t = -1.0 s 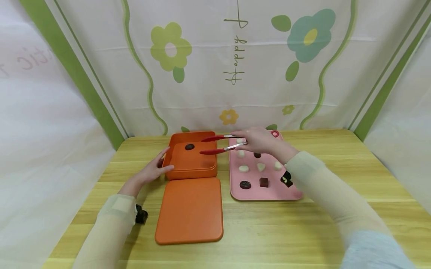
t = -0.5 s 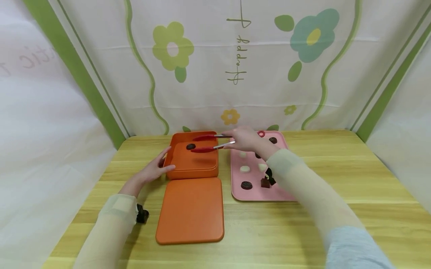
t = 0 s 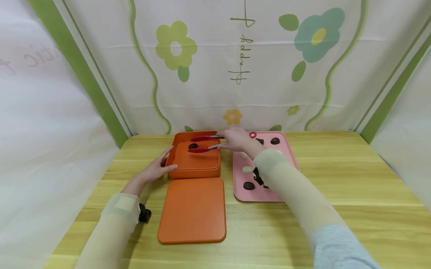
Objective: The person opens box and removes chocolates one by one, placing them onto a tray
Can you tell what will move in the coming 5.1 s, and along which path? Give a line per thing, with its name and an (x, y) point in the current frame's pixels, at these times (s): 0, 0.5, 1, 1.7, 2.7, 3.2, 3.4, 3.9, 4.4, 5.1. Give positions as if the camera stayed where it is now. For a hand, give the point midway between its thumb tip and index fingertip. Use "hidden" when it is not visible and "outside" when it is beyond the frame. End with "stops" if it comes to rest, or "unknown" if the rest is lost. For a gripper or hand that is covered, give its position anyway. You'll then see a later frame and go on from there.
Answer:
red-tipped metal tongs: (212, 142) (209, 142) (209, 144) (209, 144) (225, 142) (248, 145) (258, 148) (289, 162) (317, 174) (331, 186)
dark oval chocolate: (193, 146) (193, 146) (192, 147) (191, 146) (199, 144) (218, 146) (226, 147) (251, 159) (275, 168) (289, 180)
right hand: (217, 143) (214, 143) (215, 146) (214, 145) (232, 144) (256, 147) (268, 151) (297, 165) (326, 179) (342, 189)

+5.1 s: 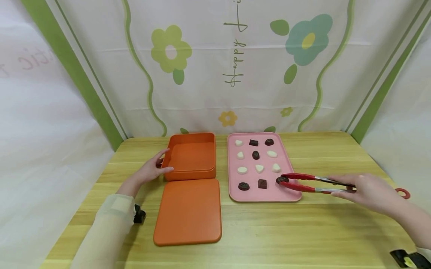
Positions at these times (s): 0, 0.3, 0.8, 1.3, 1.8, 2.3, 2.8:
red-tipped metal tongs: (322, 185) (320, 187) (319, 187) (319, 178) (319, 168) (321, 160) (321, 158)
right hand: (332, 188) (329, 190) (329, 190) (332, 184) (332, 176) (332, 166) (329, 163)

